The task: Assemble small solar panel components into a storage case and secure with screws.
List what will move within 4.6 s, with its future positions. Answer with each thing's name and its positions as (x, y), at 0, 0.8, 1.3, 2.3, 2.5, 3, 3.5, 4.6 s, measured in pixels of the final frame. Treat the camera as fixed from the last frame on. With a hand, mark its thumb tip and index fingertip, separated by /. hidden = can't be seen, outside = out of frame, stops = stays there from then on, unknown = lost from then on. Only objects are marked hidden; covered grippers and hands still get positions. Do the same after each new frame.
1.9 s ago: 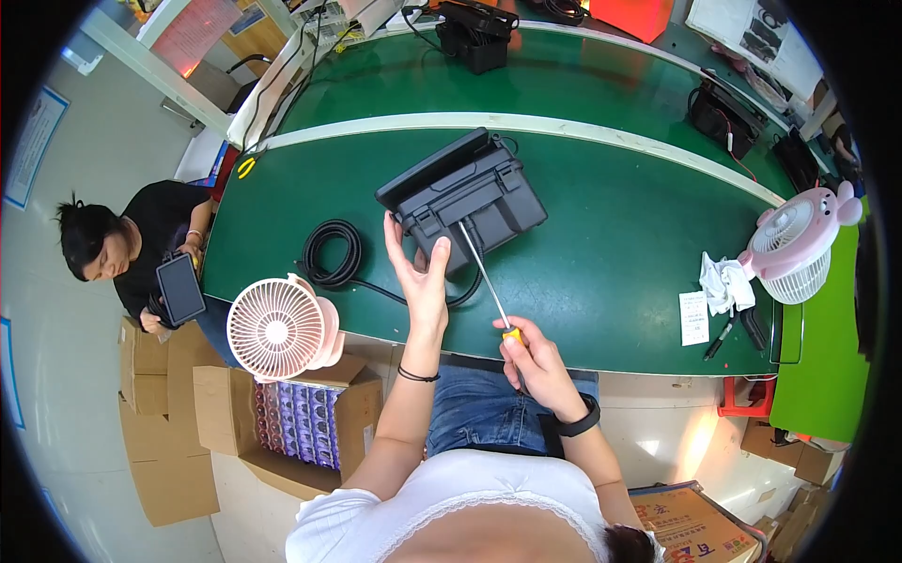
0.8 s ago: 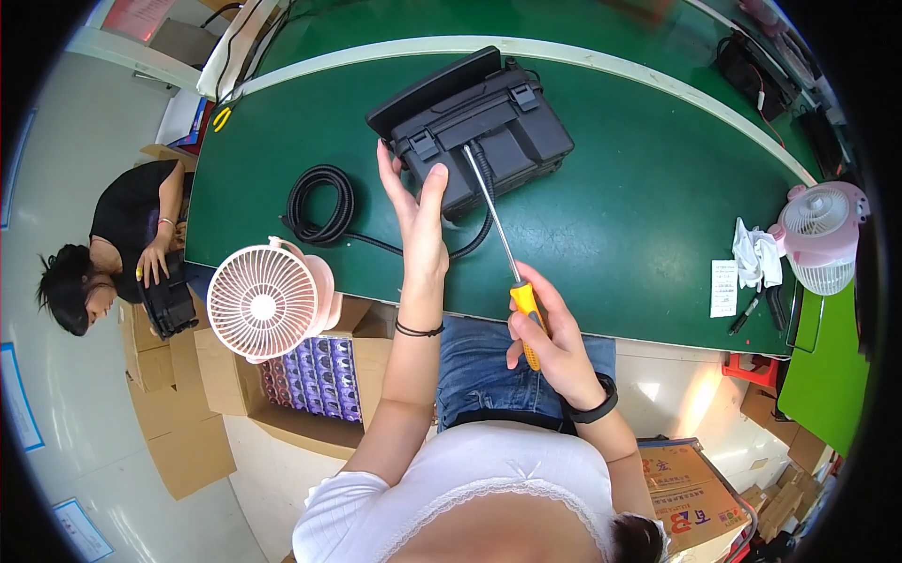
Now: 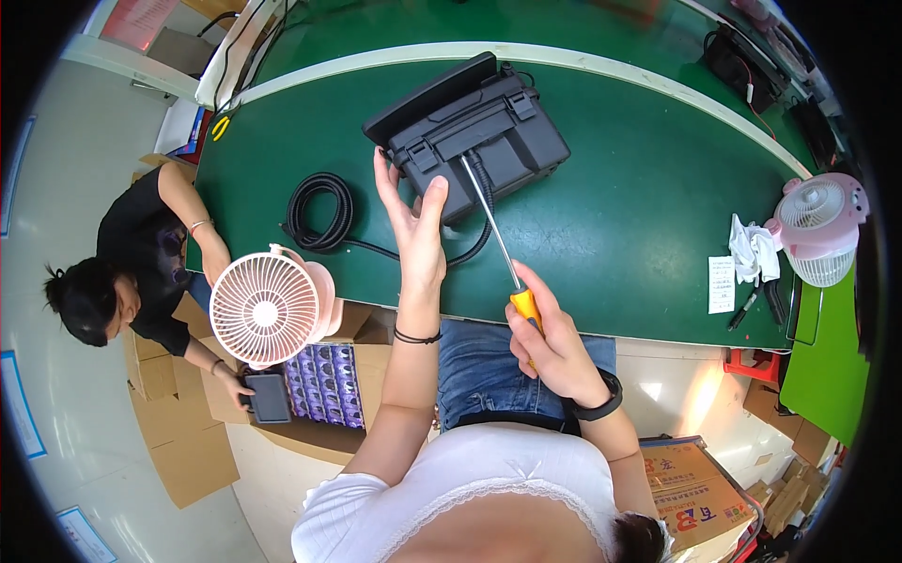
yellow-handled screwdriver: (516, 283) (541, 274) (533, 268) (528, 266) (528, 267) (525, 263) (521, 274) (539, 246)
right hand: (512, 321)/(511, 267) (547, 293)/(556, 250) (553, 279)/(519, 269) (554, 277)/(523, 261) (527, 305)/(529, 260) (531, 287)/(535, 250) (548, 289)/(508, 272) (549, 274)/(550, 234)

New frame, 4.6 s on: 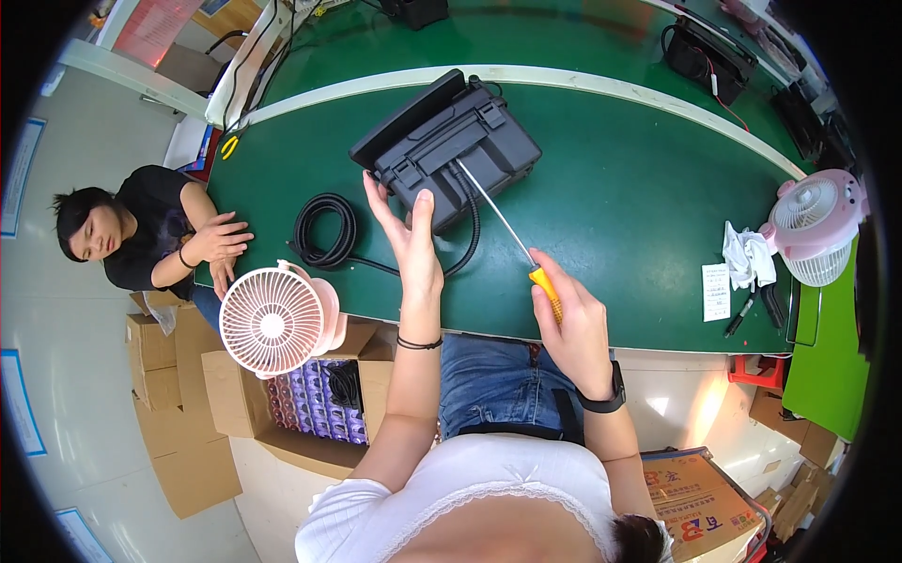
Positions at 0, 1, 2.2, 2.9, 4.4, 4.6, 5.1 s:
yellow-handled screwdriver: (530, 260) (519, 278) (507, 279) (621, 228) (651, 202) (665, 218) (639, 223)
black case with solar panel: (447, 151) (446, 150) (445, 148) (305, 131) (230, 166) stops
black case with solar panel: (417, 11) (417, 11) (417, 11) (417, 11) outside (560, 91) (606, 181)
left hand: (424, 193)/(366, 174) (433, 198)/(365, 177) (426, 196)/(364, 174) (297, 148)/(263, 186) (457, 67)/(453, 45) (570, 229)/(597, 202) (501, 168)/(519, 107)
right hand: (540, 287)/(540, 248) (525, 311)/(521, 274) (526, 288)/(491, 270) (620, 249)/(614, 217) (639, 232)/(642, 213) (637, 246)/(653, 222) (583, 256)/(625, 224)

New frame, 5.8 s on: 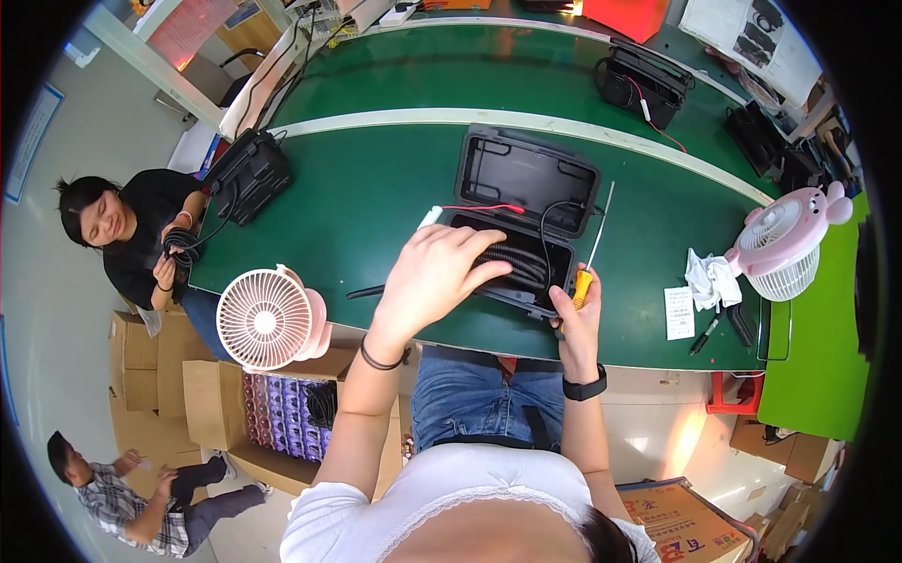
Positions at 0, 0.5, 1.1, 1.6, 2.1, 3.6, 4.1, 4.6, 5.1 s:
yellow-handled screwdriver: (591, 260) (599, 262) (604, 259) (605, 257) (605, 255) (603, 250) (608, 227) (623, 181) (611, 195)
black case with solar panel: (519, 225) (512, 232) (513, 236) (519, 235) (515, 235) (511, 234) (507, 239) (498, 231) (486, 218)
coiled black cable: (510, 265) (352, 182) (378, 226) stops
red wire with white connector: (434, 215) (434, 215) (437, 221) (475, 217) (473, 216) (490, 253) (493, 277) (488, 283) hidden
left hand: (508, 270)/(498, 231) (368, 231)/(352, 208) (423, 255)/(424, 217) (508, 261)/(523, 239) (462, 222)/(440, 200) (457, 322)/(452, 309) (499, 319)/(486, 283) (497, 321)/(475, 300) (468, 288)/(460, 257)
right hand: (550, 287)/(579, 264) (553, 286)/(586, 263) (555, 292)/(593, 263) (557, 291)/(593, 263) (555, 293)/(592, 262) (557, 291)/(590, 258) (585, 248)/(597, 229) (567, 223)/(603, 198) (557, 237)/(596, 213)

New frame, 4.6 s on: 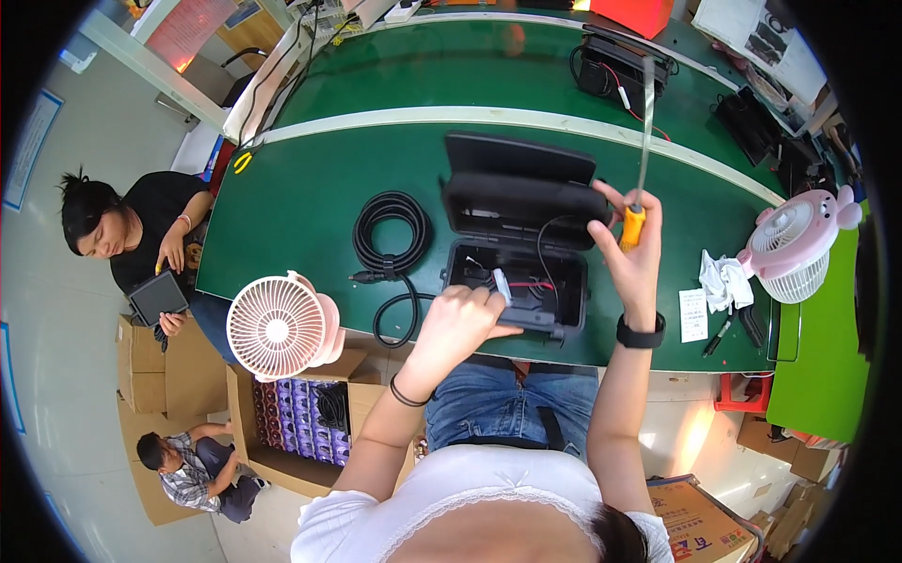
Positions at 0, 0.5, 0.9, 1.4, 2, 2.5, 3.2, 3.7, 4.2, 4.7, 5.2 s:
yellow-handled screwdriver: (640, 183) (629, 197) (614, 190) (618, 194) (650, 228) (618, 231) (603, 184) (589, 186) (573, 280) (551, 273) (548, 273)
black case with solar panel: (516, 236) (506, 225) (501, 217) (501, 215) (503, 215) (501, 211) (498, 210) (499, 195) (489, 185) stops
left hand: (512, 325)/(490, 304) (482, 292)/(474, 261) (473, 273)/(441, 255) (468, 268)/(447, 257) (457, 245)/(422, 205) (449, 220)/(425, 183) (448, 221)/(421, 183) (457, 211)/(421, 177) (446, 188)/(409, 181) (461, 186)/(460, 163) (463, 189)/(464, 170)
right hand: (584, 226)/(620, 200) (574, 240)/(613, 215) (566, 228)/(600, 208) (566, 231)/(599, 209) (580, 242)/(616, 232) (554, 266)/(590, 243) (550, 226)/(589, 201) (553, 215)/(582, 205) (583, 306)/(591, 284) (561, 304)/(569, 279) (558, 303)/(564, 279)

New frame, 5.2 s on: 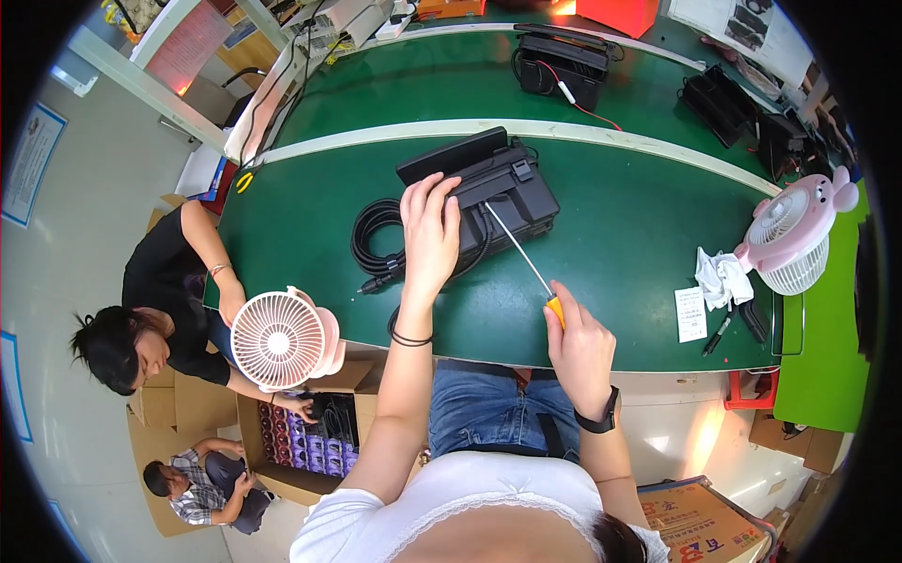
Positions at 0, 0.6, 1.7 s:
yellow-handled screwdriver: (541, 280) (543, 283) (511, 319)
left hand: (455, 201)/(455, 182) (454, 204)/(454, 186) (456, 214)/(461, 202)
right hand: (552, 309)/(558, 285) (552, 311)/(559, 284) (520, 334)/(501, 322)

